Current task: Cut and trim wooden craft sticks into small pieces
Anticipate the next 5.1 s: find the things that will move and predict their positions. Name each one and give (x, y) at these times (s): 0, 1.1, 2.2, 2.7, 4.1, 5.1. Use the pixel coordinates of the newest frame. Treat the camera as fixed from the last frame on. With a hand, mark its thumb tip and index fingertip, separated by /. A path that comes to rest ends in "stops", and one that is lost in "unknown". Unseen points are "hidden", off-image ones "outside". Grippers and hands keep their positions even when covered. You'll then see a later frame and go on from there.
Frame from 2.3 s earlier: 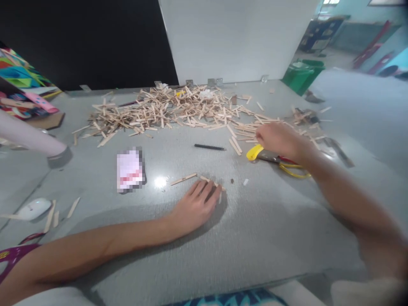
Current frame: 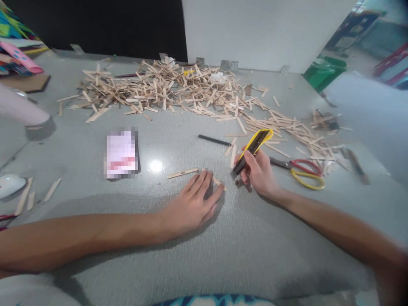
yellow utility knife: (253, 150) (263, 179) (259, 181) (258, 186) (261, 193) (259, 190)
left hand: (213, 203)/(222, 187) (217, 206)/(228, 189) (217, 208)/(229, 188) (218, 210)/(233, 189) (213, 207)/(229, 188) (214, 208)/(228, 189)
right hand: (244, 148)/(243, 152) (226, 176)/(223, 177) (225, 179)/(226, 181) (225, 180)/(227, 183) (226, 182)/(230, 187) (226, 180)/(226, 184)

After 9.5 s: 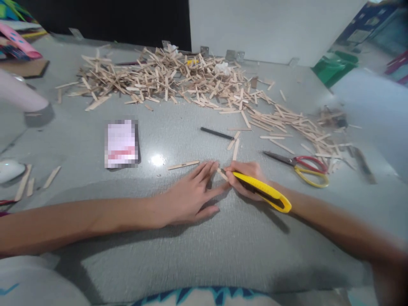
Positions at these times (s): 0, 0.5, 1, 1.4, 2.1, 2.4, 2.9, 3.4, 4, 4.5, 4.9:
yellow utility knife: (261, 190) (264, 188) (265, 188) (260, 182) (259, 180) (258, 182) (258, 181) (258, 181) (259, 181) (262, 180) (262, 182)

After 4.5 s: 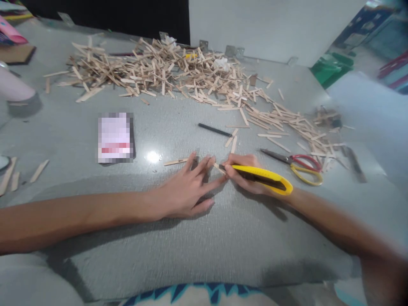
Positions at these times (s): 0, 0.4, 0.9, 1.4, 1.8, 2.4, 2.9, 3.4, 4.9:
left hand: (212, 202)/(232, 176) (213, 204)/(232, 177) (213, 203)/(229, 180) (212, 202)/(229, 180) (213, 203)/(230, 179) (215, 212)/(233, 178) stops
right hand: (225, 168)/(232, 176) (226, 169)/(227, 173) (224, 165)/(226, 169) (224, 166)/(225, 169) (224, 165)/(226, 172) (226, 168)/(227, 173) stops

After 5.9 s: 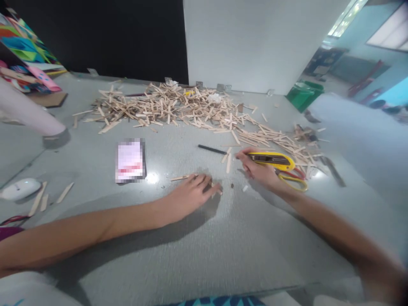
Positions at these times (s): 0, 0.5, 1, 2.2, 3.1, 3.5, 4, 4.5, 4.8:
yellow utility knife: (268, 160) (245, 168) (235, 183) (231, 188) stops
short wooden craft stick: (216, 188) (212, 177) (210, 183) stops
left hand: (205, 192)/(218, 186) (202, 180)/(202, 184) (206, 182)/(201, 189) (206, 185)/(202, 191) (206, 185)/(202, 191) (206, 185)/(201, 191) (205, 184)/(196, 191) (204, 187)/(196, 194) (204, 188)/(195, 195)
right hand: (236, 155)/(237, 157) (251, 160)/(239, 146) (237, 189)/(227, 181) (236, 192)/(228, 185) (238, 193)/(229, 186) (238, 192)/(228, 187) (241, 185)/(228, 183) (240, 186)/(230, 184) (242, 188)/(230, 186)

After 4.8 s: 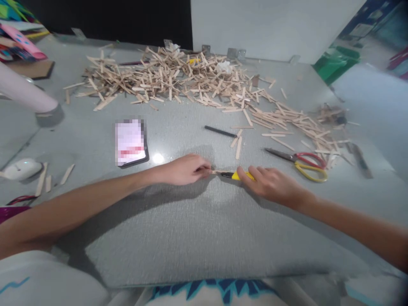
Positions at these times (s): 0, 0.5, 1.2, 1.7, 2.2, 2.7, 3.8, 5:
yellow utility knife: (239, 176) (234, 175) (234, 173) (231, 176) (237, 174) (241, 174) (238, 180) (237, 181)
right hand: (252, 175)/(238, 173) (251, 172)/(246, 177) (247, 174)/(244, 177) (251, 172)/(243, 172) (258, 178)/(238, 176) (261, 172)/(242, 169) (260, 180)/(240, 173) (252, 184)/(234, 176)

